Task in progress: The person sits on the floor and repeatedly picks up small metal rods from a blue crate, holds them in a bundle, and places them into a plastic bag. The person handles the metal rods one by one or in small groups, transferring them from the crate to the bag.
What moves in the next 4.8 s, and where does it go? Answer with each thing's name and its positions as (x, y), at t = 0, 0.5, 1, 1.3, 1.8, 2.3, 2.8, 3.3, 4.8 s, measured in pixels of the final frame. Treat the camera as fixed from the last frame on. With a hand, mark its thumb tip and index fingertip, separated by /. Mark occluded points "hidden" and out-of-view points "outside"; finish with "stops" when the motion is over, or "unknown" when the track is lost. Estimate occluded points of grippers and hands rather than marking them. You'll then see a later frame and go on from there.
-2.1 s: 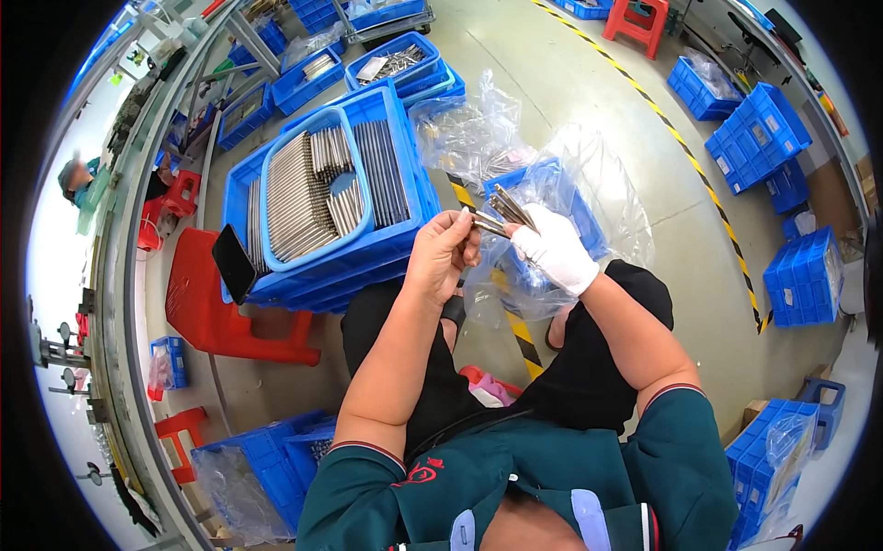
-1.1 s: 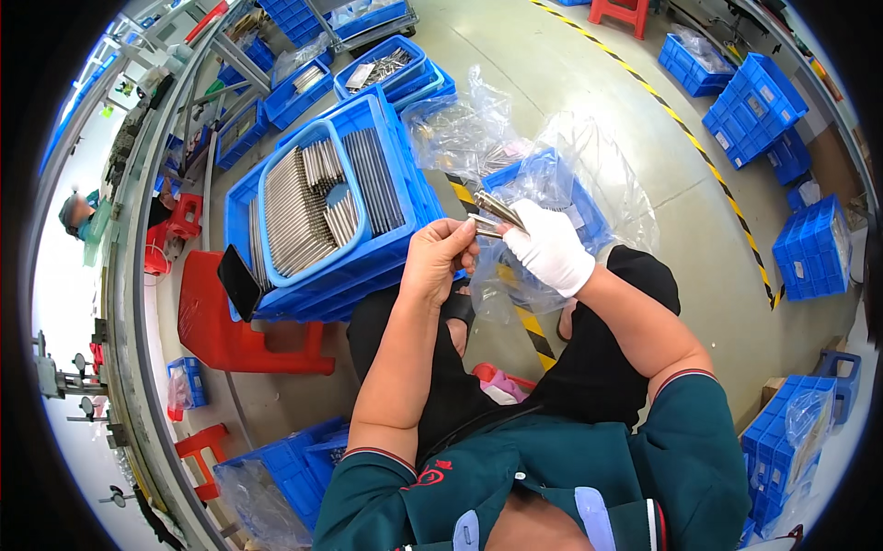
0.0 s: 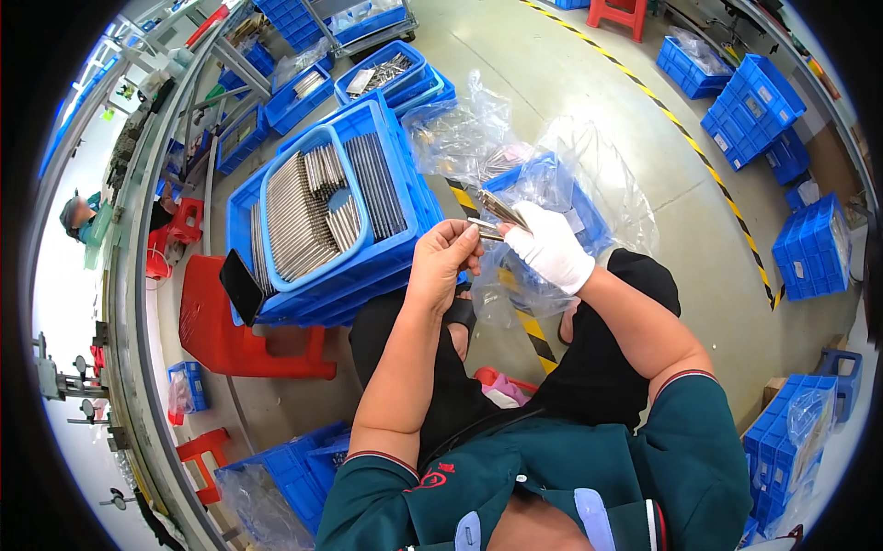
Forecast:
bundle of short metal rods: (498, 219) (500, 224) (498, 228) (500, 228) (498, 238) (496, 237) (497, 243) (495, 250) (495, 270)
right hand: (504, 229)/(513, 227) (507, 236)/(517, 235) (504, 241)/(512, 237) (504, 238)/(510, 235) (502, 241)/(510, 251) (501, 245)/(511, 243) (501, 243)/(507, 251) (496, 254)/(507, 254) (492, 270)/(515, 279)

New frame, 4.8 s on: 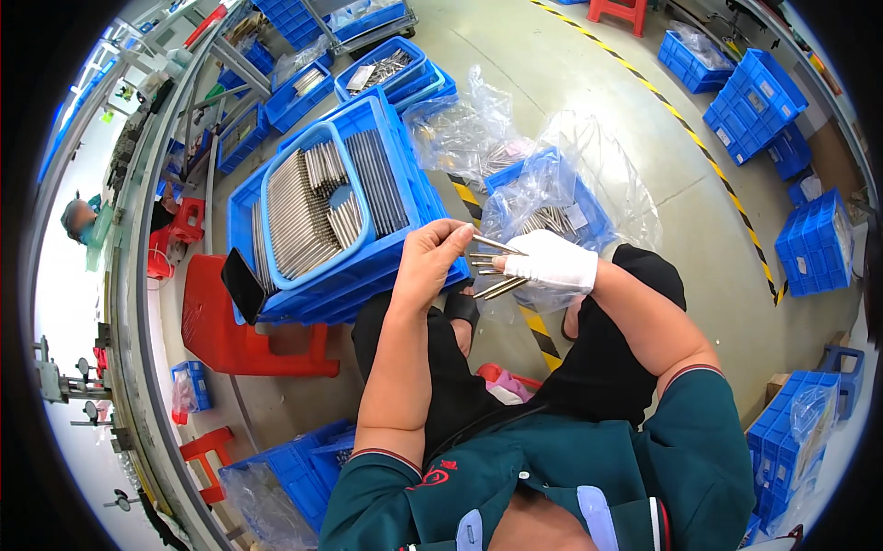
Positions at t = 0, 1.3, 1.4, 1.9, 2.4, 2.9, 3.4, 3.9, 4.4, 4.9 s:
bundle of short metal rods: (498, 266) (493, 273) (500, 277) (492, 201) (325, 160) (333, 153) (332, 160) hidden hidden hidden
left hand: (470, 229)/(476, 234) (481, 220)/(493, 233) (502, 234)/(503, 243) (481, 232)/(476, 243) (488, 240)/(483, 251) (482, 241)/(489, 236) (483, 243)/(484, 240) (487, 240)/(484, 247) (488, 247)/(483, 253) (488, 241)/(496, 241)
right hand: (495, 266)/(518, 275) (485, 296)/(492, 279) (484, 298)/(486, 288) (482, 222)/(500, 229) (338, 174)/(346, 174) (329, 147)/(340, 140) (324, 144)/(336, 137) (338, 139)/(347, 137) (400, 94)/(404, 87) (572, 213)/(575, 216)

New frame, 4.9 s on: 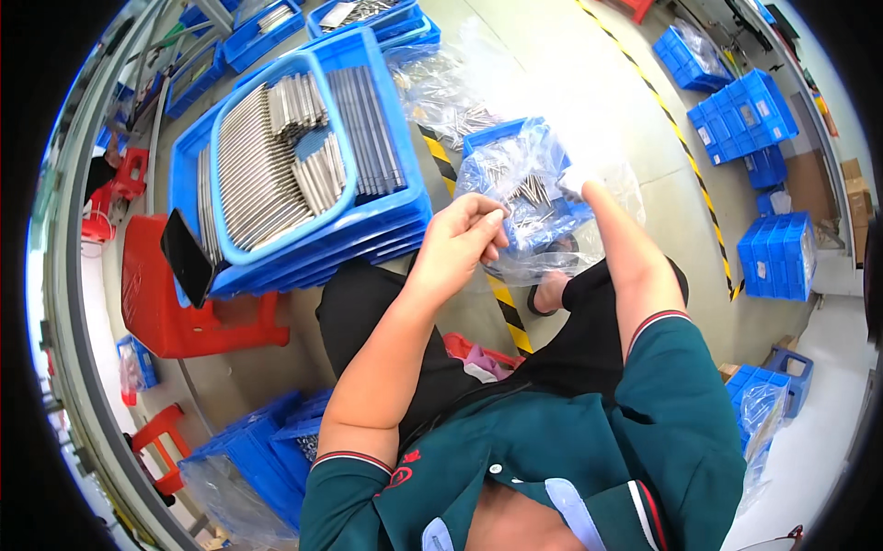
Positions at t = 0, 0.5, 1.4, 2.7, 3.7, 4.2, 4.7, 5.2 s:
bundle of short metal rods: hidden hidden hidden (536, 206) (546, 178) (540, 188) (521, 184) (524, 182)
left hand: (501, 216)/(506, 216) (498, 207)/(504, 210) (505, 210)/(509, 213) (507, 216)/(510, 223) (486, 186)/(498, 192) (487, 189)/(501, 194) (487, 187)/(488, 193) (482, 190)/(494, 189)
right hand: (555, 185)/(557, 188) (533, 215)/(534, 215) (523, 246)/(526, 243) (523, 225)/(524, 223) (550, 187)/(550, 191) (539, 206)/(541, 212) (520, 204)/(522, 195) (520, 200)/(521, 192)

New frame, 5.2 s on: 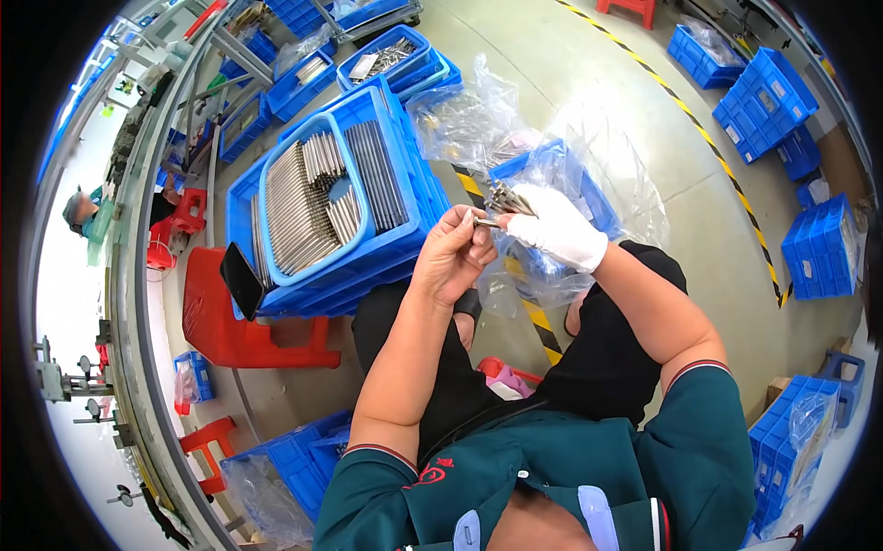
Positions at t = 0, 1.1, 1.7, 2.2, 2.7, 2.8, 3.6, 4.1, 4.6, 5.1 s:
bundle of short metal rods: (506, 205) (500, 204) (501, 221) (508, 218) (502, 224) (502, 224) (506, 222) (508, 240) (508, 245) (520, 243)
left hand: (469, 217)/(479, 215) (470, 218)/(475, 221) (480, 220)/(483, 223) (491, 230)/(487, 230) (484, 223)/(485, 226) (486, 225)/(486, 228) (488, 222)/(489, 224) (481, 224)/(485, 227) (486, 238)/(487, 234) (460, 219)/(465, 217)
right hand: (503, 222)/(509, 216) (495, 220)/(503, 223) (505, 227)/(514, 231) (505, 232)/(520, 225) (504, 238)/(514, 235) (505, 238)/(513, 231) (506, 235)/(516, 225) (504, 239)/(514, 255) (502, 250)/(512, 260) (514, 242)/(527, 257)

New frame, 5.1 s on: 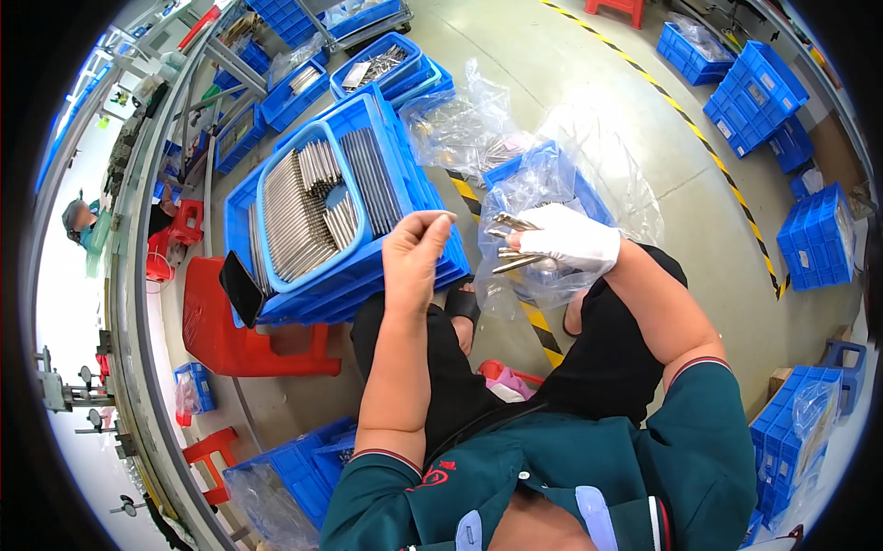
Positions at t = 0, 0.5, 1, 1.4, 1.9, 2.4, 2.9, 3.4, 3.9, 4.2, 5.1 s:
bundle of short metal rods: (513, 242) (505, 259) (506, 254) (505, 256) (504, 258) (504, 265) (496, 238) (496, 244) (504, 231) (505, 228) (494, 251)
left hand: (454, 222)/(459, 220) (480, 237)/(480, 235) (482, 235)/(483, 230) (487, 241)/(487, 240) (476, 232)/(477, 229) (488, 241)/(488, 238) (459, 210)/(470, 214) (477, 196)/(492, 205) (494, 199)/(513, 184) (495, 207)/(512, 202) (490, 203)/(480, 203)
right hand: (508, 242)/(521, 257) (496, 251)/(513, 261) (493, 247)/(513, 257) (498, 253)/(507, 254) (495, 252)/(518, 263) (493, 261)/(511, 264) (495, 254)/(501, 263) (490, 262)/(498, 268) (484, 187)/(488, 184) (488, 181)/(487, 197) (487, 258)/(488, 267)

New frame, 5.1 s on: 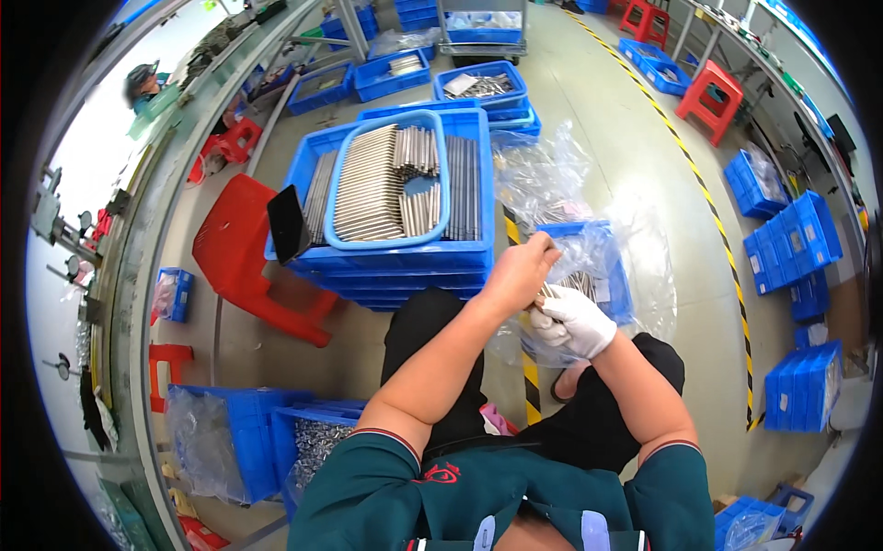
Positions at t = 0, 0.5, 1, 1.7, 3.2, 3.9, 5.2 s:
bundle of short metal rods: (546, 295) (569, 262) (565, 264) (568, 261) (554, 275) stops
left hand: (557, 254)/(547, 250) (532, 237)/(536, 249) (532, 248)/(536, 258) (540, 262)/(546, 265) (539, 261)/(537, 265) (546, 268)/(546, 269) (537, 261)/(537, 265)
right hand: (539, 298)/(535, 306) (572, 273)/(557, 285) (567, 274)/(565, 284) (570, 273)/(575, 273) (560, 284)/(566, 290) stops

